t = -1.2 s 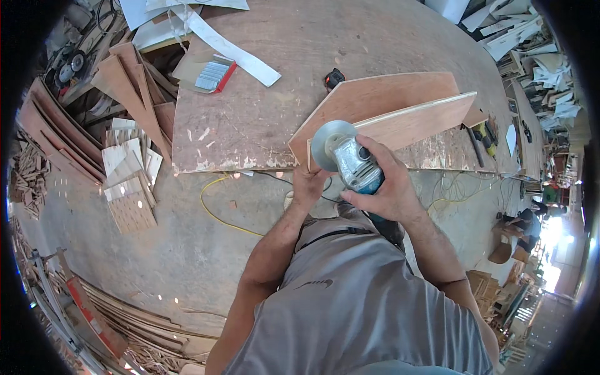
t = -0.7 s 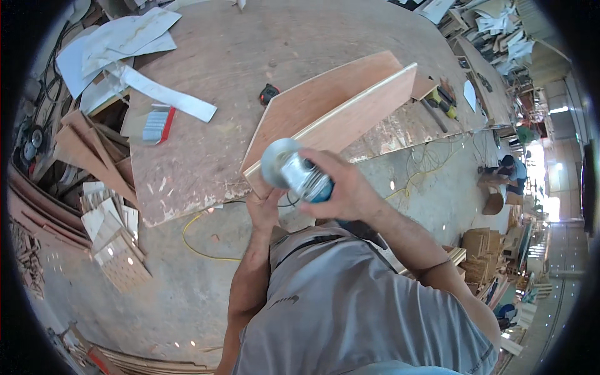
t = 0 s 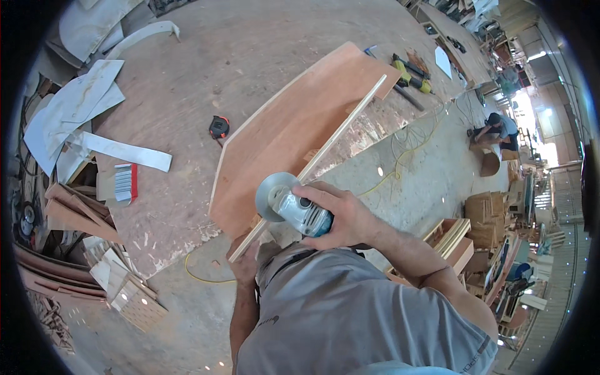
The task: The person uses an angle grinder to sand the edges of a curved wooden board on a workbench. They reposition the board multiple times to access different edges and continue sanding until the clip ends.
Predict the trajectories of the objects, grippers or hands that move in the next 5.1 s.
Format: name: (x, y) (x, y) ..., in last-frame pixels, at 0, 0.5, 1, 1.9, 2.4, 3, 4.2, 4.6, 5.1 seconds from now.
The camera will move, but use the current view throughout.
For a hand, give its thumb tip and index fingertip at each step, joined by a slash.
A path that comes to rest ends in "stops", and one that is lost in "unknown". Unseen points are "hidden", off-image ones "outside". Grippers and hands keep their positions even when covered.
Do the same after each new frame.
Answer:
blue and silver angle grinder: (305, 212) (342, 184) (389, 143) (406, 118) (413, 101) (367, 137) (409, 150) (319, 214) (382, 150)
left hand: (255, 242)/(250, 234) (246, 254)/(239, 245) (247, 255)/(239, 248) (241, 263)/(230, 259) (241, 263)/(230, 257) (233, 261)/(221, 252) (254, 250)/(245, 243) (254, 246)/(247, 238) (255, 241)/(249, 235)
right hand: (310, 239)/(297, 189) (347, 209)/(340, 162) (385, 159)/(388, 123) (403, 132)/(404, 100) (407, 104)/(404, 81) (369, 160)/(366, 119) (415, 141)/(414, 121) (330, 240)/(313, 195) (381, 152)/(388, 121)

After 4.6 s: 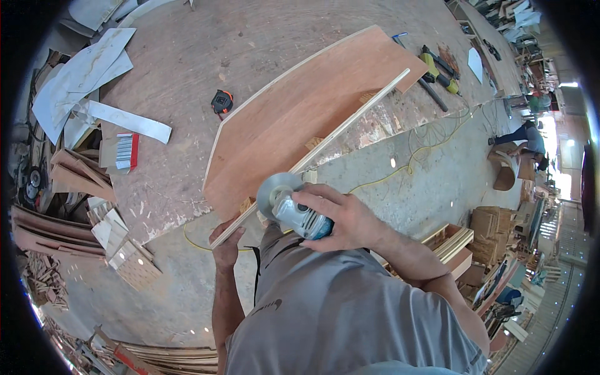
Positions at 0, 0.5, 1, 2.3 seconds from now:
blue and silver angle grinder: (302, 215) (388, 151) (239, 250) (146, 214)
curved plywood board assembly: (305, 122) (290, 127) (283, 127) (321, 99)
left hand: (242, 228)/(236, 219) (243, 223)/(238, 217) (244, 222)/(241, 212) (186, 235)/(174, 226)
right hand: (310, 242)/(297, 194) (385, 154)/(401, 119) (256, 269)/(225, 237) (203, 220)/(187, 186)

